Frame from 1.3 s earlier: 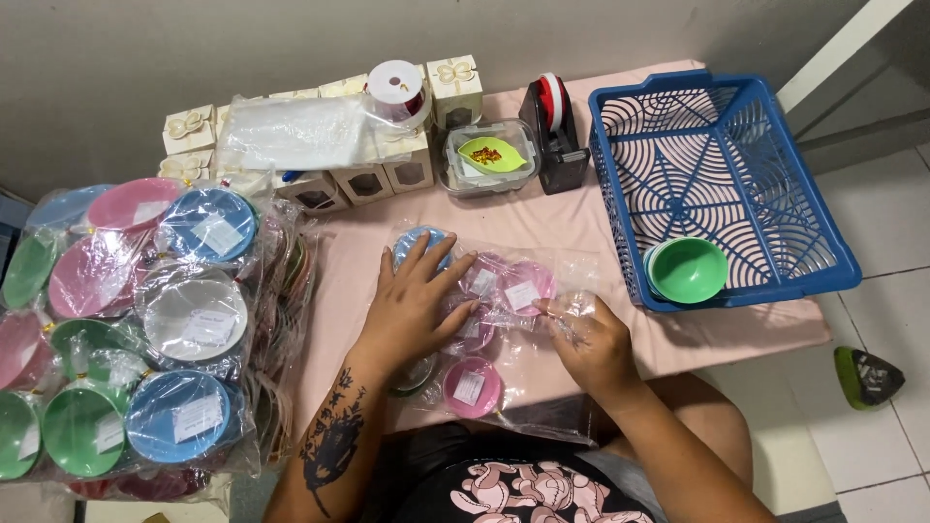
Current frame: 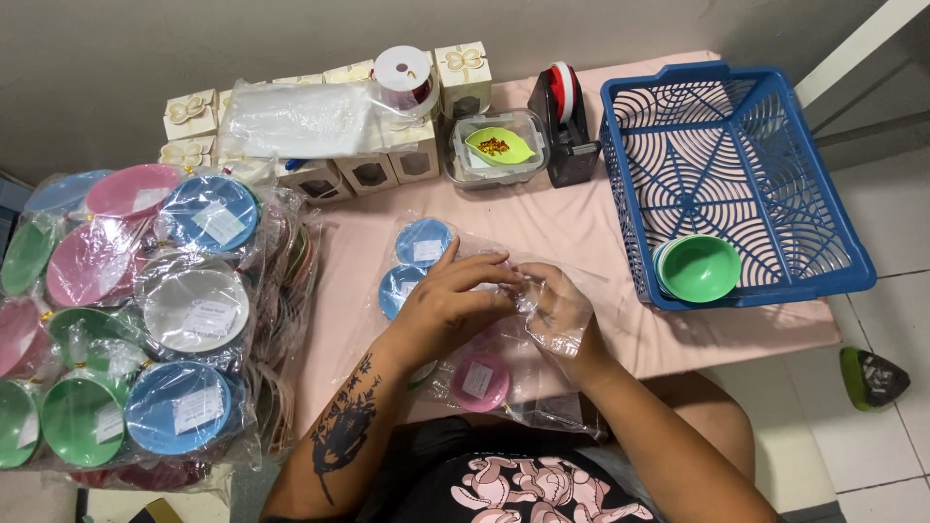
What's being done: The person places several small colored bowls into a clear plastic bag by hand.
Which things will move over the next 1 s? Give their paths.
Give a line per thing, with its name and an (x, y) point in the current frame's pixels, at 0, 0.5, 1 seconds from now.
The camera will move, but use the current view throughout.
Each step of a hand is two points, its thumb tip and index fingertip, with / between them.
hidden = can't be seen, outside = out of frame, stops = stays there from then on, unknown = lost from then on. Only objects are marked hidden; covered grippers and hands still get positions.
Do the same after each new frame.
clear plastic bag of small colored bowls: (484, 328) (479, 322) (449, 285)
left hand: (509, 307)/(519, 310) (497, 339)/(496, 280) (457, 284)/(446, 233)
right hand: (512, 321)/(503, 295) (511, 300)/(514, 266) (583, 320)/(574, 303)

